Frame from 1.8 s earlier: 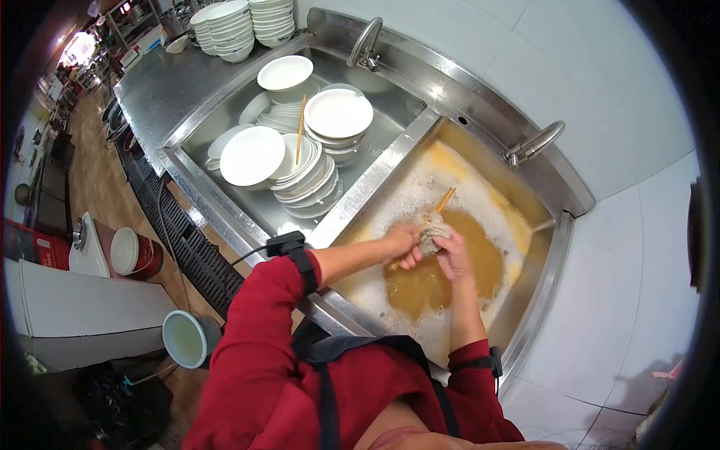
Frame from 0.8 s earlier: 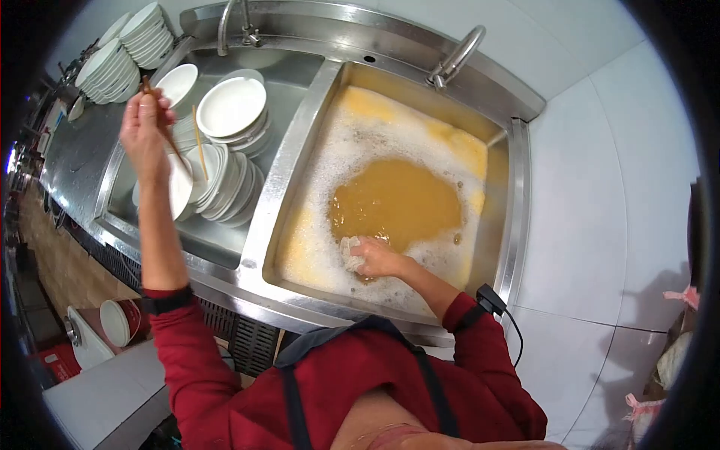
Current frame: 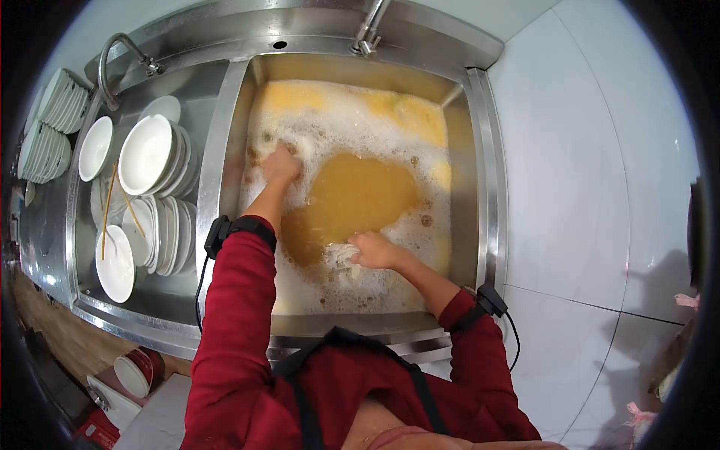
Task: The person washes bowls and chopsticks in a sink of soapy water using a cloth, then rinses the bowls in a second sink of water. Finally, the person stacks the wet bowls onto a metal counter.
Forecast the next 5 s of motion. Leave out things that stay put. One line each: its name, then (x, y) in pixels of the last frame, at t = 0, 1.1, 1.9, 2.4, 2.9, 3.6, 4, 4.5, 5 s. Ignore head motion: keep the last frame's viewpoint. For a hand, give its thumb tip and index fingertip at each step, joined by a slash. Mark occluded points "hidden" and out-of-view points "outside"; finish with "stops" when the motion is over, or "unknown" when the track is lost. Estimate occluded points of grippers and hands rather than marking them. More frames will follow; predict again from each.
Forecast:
beige dishcloth: (342, 259) (334, 163) (353, 202) (349, 202) (350, 203) (352, 204) (296, 178) (361, 223) (373, 252)
small white bowl: hidden (326, 169) (347, 156) (355, 149) (318, 171) (327, 200) (321, 200) (341, 217) (133, 205)
left hand: (293, 162)/(280, 147) (319, 163)/(317, 155) (330, 176)/(322, 152) (325, 155)/(325, 138) (317, 176)/(314, 184) (305, 192)/(313, 190) (310, 199)/(314, 191) (328, 229)/(334, 221) (109, 235)/(111, 235)
right hand: (353, 260)/(352, 246) (337, 182)/(341, 172) (355, 181)/(355, 176) (354, 175)/(348, 174) (317, 202)/(308, 191) (351, 219)/(353, 208) (319, 194)/(324, 187) (341, 183)/(334, 188) (371, 247)/(366, 238)

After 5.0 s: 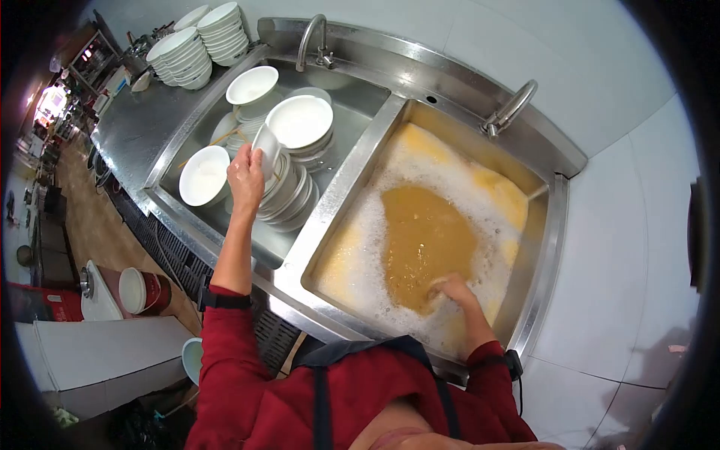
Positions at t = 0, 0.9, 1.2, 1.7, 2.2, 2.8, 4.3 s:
beige dishcloth: (435, 292) (513, 208) (494, 232) (484, 250) (471, 273) (446, 277) (466, 262)
small white bowl: (266, 151) (229, 171) stops
small white bowl: hidden hidden hidden hidden (439, 205) (447, 247) (419, 255)
left hand: (260, 151)/(257, 153) (436, 149)/(424, 135) (452, 209)/(448, 199) (413, 187)/(411, 182) (436, 207)/(435, 205) (453, 232)/(455, 234) (411, 240)/(421, 234)
right hand: (436, 287)/(434, 279) (517, 214)/(521, 207) (501, 233)/(498, 223) (471, 275)/(470, 276) (479, 264)/(474, 260) (477, 236)/(460, 238) (468, 252)/(467, 253)

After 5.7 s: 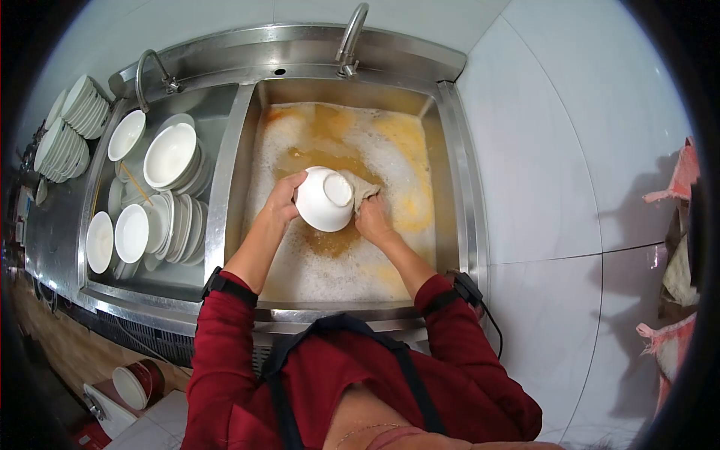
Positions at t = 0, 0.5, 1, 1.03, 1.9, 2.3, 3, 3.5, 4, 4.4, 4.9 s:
beige dishcloth: (361, 190) (332, 181) (336, 180) (338, 179) (376, 230) (389, 238) (394, 230) (389, 238) (389, 242) (389, 244) (393, 206)
small white bowl: (325, 199) (315, 184) (328, 199) (331, 197) (328, 184) (139, 171) (135, 188) (170, 144) stops
stack of large white bowls: (177, 159) (177, 159) (177, 159) (177, 159) (177, 159) (177, 159) (177, 159) (173, 152) (186, 144) (200, 133) (207, 139)
left hand: (305, 172)/(317, 172) (316, 185)/(320, 179) (335, 204)/(339, 191) (336, 209)/(341, 195) (306, 178)/(311, 176) (129, 172)/(130, 171) (149, 182)/(141, 169) (201, 150)/(194, 140) (204, 158)/(211, 143) (228, 116)/(229, 114) (293, 200)/(292, 192)
right hand: (359, 212)/(359, 196) (326, 198)/(340, 189) (335, 196)/(337, 196) (337, 192)/(338, 192) (376, 221)/(381, 217) (385, 242)/(388, 233) (390, 233)/(394, 231) (388, 238)/(391, 231) (377, 235)/(382, 227) (392, 231)/(404, 224) (391, 214)/(396, 204)

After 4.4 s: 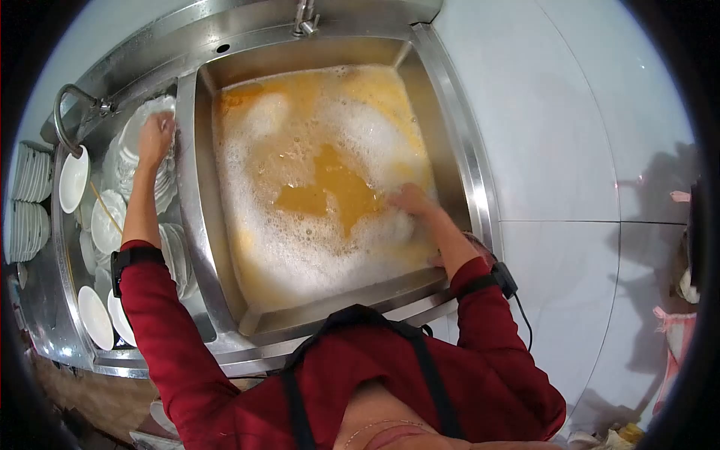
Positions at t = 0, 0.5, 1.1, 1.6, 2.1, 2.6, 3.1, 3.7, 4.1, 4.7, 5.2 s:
beige dishcloth: (388, 214) (385, 171) hidden hidden (364, 208) (379, 197) (332, 223) (342, 239) (321, 191) (353, 214) (360, 205)
single wooden chopstick: hidden hidden hidden hidden hidden (291, 227) (328, 177) (287, 189) (336, 220) (107, 215) (107, 215)
left hand: (173, 121)/(173, 117) (272, 188)/(268, 179) (325, 261)/(322, 256) (307, 271)/(306, 268) (326, 290)/(327, 291) (301, 189)/(303, 196) (301, 164)/(301, 165) (267, 166)/(272, 170) (325, 209)/(324, 204) (156, 210)/(136, 189) (343, 174)/(334, 169)
right hand: (389, 200)/(399, 188) (385, 182)/(387, 168) (376, 233)/(374, 229) (391, 249)/(386, 246) (371, 211)/(368, 204) (370, 187)/(366, 184) (325, 196)/(323, 196) (339, 239)/(342, 230) (322, 199)/(319, 186) (348, 204)/(342, 189) (358, 198)/(357, 187)

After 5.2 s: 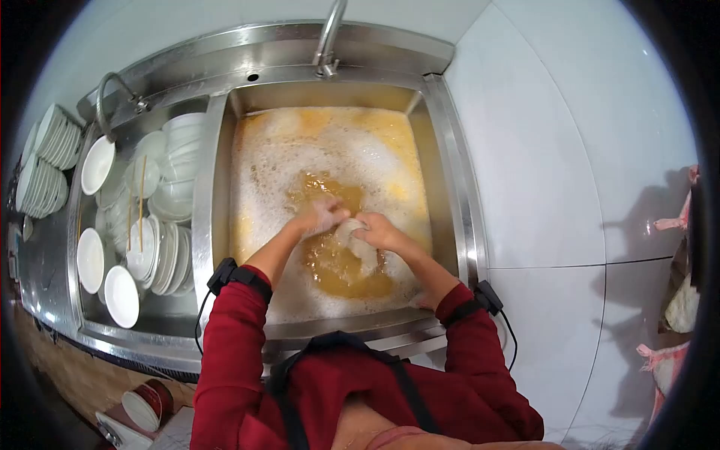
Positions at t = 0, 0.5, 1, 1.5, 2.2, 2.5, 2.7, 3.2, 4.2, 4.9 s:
beige dishcloth: (357, 240) (316, 257) (253, 307) (257, 314) (258, 307) (262, 309) (262, 303) (263, 304) (261, 301) (258, 324)
left hand: (344, 208)/(337, 203) (308, 267)/(294, 265) (253, 323)/(248, 320) (258, 325)/(249, 322) stops
right hand: (356, 233)/(356, 222) (376, 140)/(391, 136) (294, 177)/(299, 169) (308, 282)/(313, 274) (342, 243)/(346, 235) (342, 174)/(345, 178) (379, 88)/(376, 80) (354, 174)/(340, 156) (417, 90)/(429, 82) (327, 136)/(317, 120)

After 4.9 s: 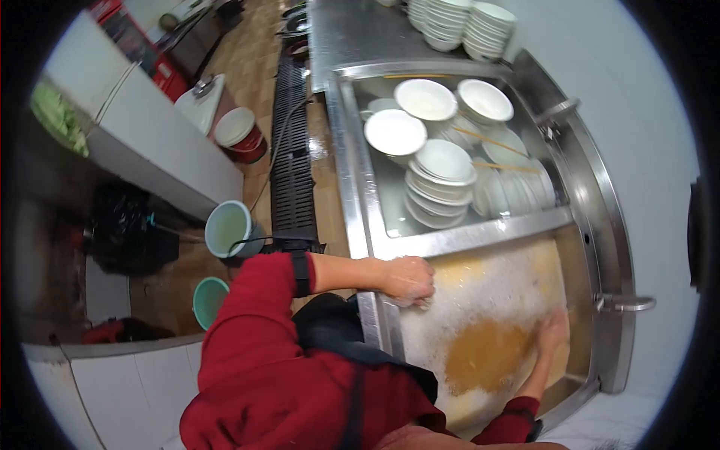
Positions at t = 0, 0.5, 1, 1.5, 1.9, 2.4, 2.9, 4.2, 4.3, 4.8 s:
beige dishcloth: (414, 300) (436, 297) (478, 314) (481, 291) (491, 300) (489, 321) (471, 309) (403, 433) (403, 435) (406, 442)
left hand: (418, 302)/(417, 292) (434, 307)/(434, 298) (487, 304)/(491, 300) (496, 282)/(502, 293) (509, 295)/(511, 305) (504, 295)/(501, 317) (502, 290)/(503, 304) (393, 359)/(409, 368) (397, 349)/(413, 358) (432, 282)/(442, 281)
right hand: (550, 320)/(562, 308) (458, 327)/(464, 323) (487, 309)/(483, 295) (480, 290)/(491, 277) (500, 295)/(502, 291) (526, 309)/(528, 306) (494, 301)/(498, 298) outside outside outside

